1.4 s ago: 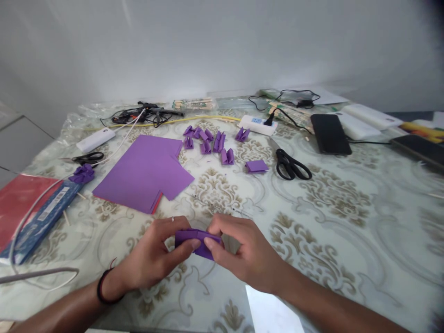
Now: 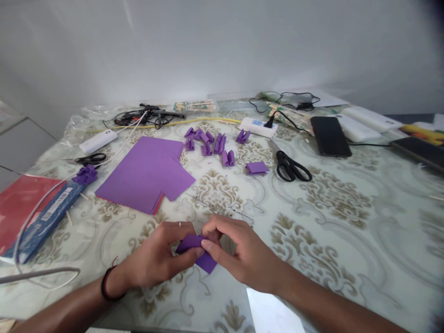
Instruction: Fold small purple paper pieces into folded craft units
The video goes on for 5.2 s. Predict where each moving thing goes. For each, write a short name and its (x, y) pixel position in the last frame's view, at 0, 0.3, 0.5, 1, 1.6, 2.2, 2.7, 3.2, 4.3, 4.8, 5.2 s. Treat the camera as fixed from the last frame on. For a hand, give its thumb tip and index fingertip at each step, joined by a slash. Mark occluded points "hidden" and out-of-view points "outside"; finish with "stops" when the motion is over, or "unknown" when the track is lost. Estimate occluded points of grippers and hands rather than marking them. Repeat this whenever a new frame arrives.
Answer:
small folded purple paper: (198, 252) (198, 250) (198, 244) (202, 241) (206, 255) (199, 256) (200, 250) (199, 249) (210, 252) (206, 231) (203, 240)
left hand: (202, 248)/(187, 257) (201, 246)/(185, 256) (198, 241)/(187, 250) (199, 238)/(191, 249) (204, 247)/(196, 261) (195, 242)/(183, 265) (195, 240)/(190, 256) (196, 247)/(195, 248) (191, 233)/(186, 236) (190, 216)/(197, 224) (196, 226)/(196, 227)
right hand: (204, 240)/(211, 250) (207, 238)/(217, 249) (207, 235)/(219, 247) (205, 236)/(216, 249) (210, 247)/(211, 252) (214, 248)/(221, 252) (210, 247)/(213, 245) (203, 247)/(218, 261) (213, 241)/(239, 255) (212, 230)/(214, 239) (216, 234)/(206, 242)

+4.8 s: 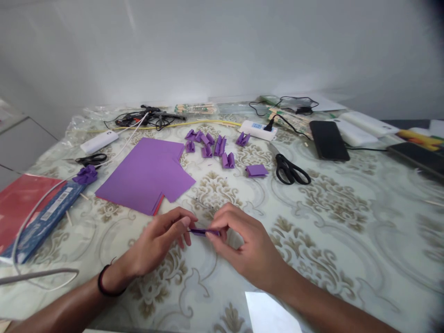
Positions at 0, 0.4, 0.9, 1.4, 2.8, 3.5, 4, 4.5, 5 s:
small folded purple paper: (205, 232) (202, 242) (202, 237) (203, 235) (199, 231) (202, 240) (207, 240) (200, 238) (202, 236)
left hand: (191, 218)/(197, 226) (195, 228)/(196, 228) (195, 235)/(204, 234) (201, 242)/(204, 244) (196, 238)/(200, 242) (189, 245)/(195, 252) (180, 237)/(184, 241) (188, 239)/(191, 245) (188, 233)/(188, 240)
right hand: (212, 231)/(214, 240) (216, 236)/(206, 243) (209, 230)/(205, 233) (209, 239)/(209, 246) (205, 239)/(205, 247) (212, 247)/(218, 260) (217, 242)/(226, 251) (208, 242)/(214, 252) (211, 237)/(216, 248)

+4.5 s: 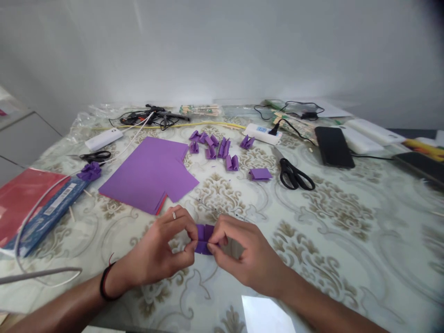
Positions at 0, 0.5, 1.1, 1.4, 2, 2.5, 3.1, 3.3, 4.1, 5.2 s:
small folded purple paper: (204, 239) (206, 237) (203, 225) (206, 227) (202, 221) (205, 220) (204, 221) (203, 223) (203, 237) (202, 239)
left hand: (191, 240)/(195, 246) (192, 234)/(192, 240) (186, 221)/(186, 233) (188, 222)/(188, 230) (184, 220)/(183, 230) (192, 224)/(194, 221) (193, 224)/(196, 226) (195, 228)/(197, 231) (199, 237)/(202, 239) (199, 237)/(200, 231)
right hand: (211, 243)/(217, 253) (215, 239)/(220, 250) (215, 229)/(217, 239) (217, 231)/(221, 244) (215, 228)/(215, 235) (217, 226)/(220, 239) (213, 230)/(215, 238) (212, 229)/(209, 211) (205, 239)/(214, 245) (211, 235)/(216, 240)

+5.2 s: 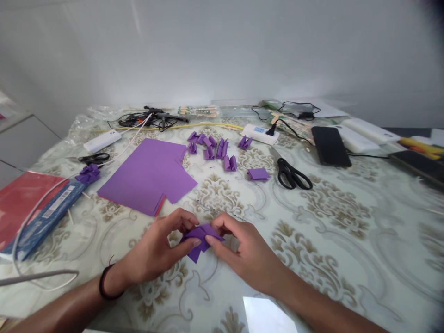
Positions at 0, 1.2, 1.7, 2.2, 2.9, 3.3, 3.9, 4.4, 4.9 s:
left hand: (197, 238)/(198, 232) (199, 235)/(190, 247) (200, 236)/(192, 248) (203, 242)/(197, 246) (190, 236)/(198, 233) (190, 227)/(181, 227) (196, 226)/(188, 246) (199, 234)/(192, 246) (194, 226)/(185, 243)
right hand: (209, 236)/(214, 241) (211, 236)/(215, 241) (208, 236)/(209, 238) (209, 237)/(206, 243) (208, 240)/(203, 243) (207, 239)/(202, 246) (209, 239)/(202, 243) (208, 237)/(206, 245) (210, 233)/(223, 255)

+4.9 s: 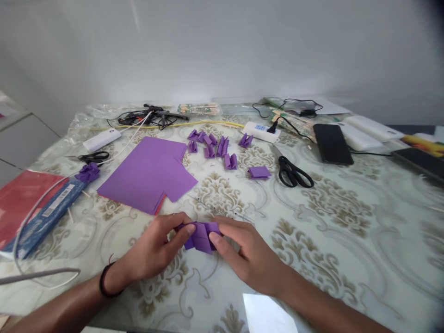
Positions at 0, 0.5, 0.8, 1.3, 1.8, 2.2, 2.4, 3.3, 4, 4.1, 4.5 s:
small folded purple paper: (201, 236) (200, 237) (201, 240) (205, 245) (201, 240) (201, 243) (202, 245) (200, 233) (204, 236) stops
left hand: (194, 225)/(185, 242) (195, 225)/(187, 243) (197, 227)/(189, 244) (198, 232)/(192, 246) (195, 225)/(192, 239) (194, 226)/(190, 240) (195, 226)/(190, 240) (204, 272)/(200, 245) (200, 240)/(198, 245) (199, 238)/(195, 247) (198, 235)/(203, 239)
right hand: (210, 232)/(224, 253) (209, 235)/(197, 226) (209, 239)/(197, 231) (210, 235)/(194, 236) (213, 236)/(195, 237) (219, 243)/(194, 243) (222, 245)/(192, 243) (211, 234)/(202, 237) (207, 236)/(214, 247) (207, 236)/(213, 247) (208, 236)/(208, 240)

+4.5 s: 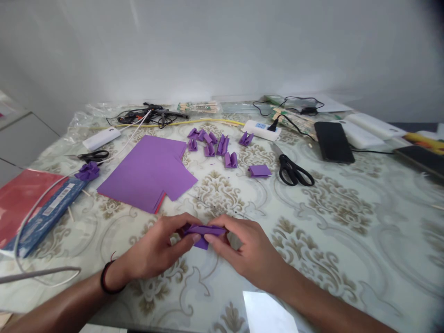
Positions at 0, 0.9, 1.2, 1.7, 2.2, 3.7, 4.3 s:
small folded purple paper: (204, 233) (206, 232) (207, 232) (207, 224) stops
left hand: (198, 234)/(203, 237) (198, 232)/(193, 246) (199, 231)/(191, 247) (193, 221)/(190, 232) (198, 234)/(199, 226) (194, 226)/(188, 226) (191, 230)/(183, 236)
right hand: (208, 235)/(208, 239) (207, 234)/(213, 242) (207, 234)/(211, 244) (208, 225)/(209, 237) (207, 223)/(209, 225) (210, 227)/(212, 237) (212, 228)/(219, 240)

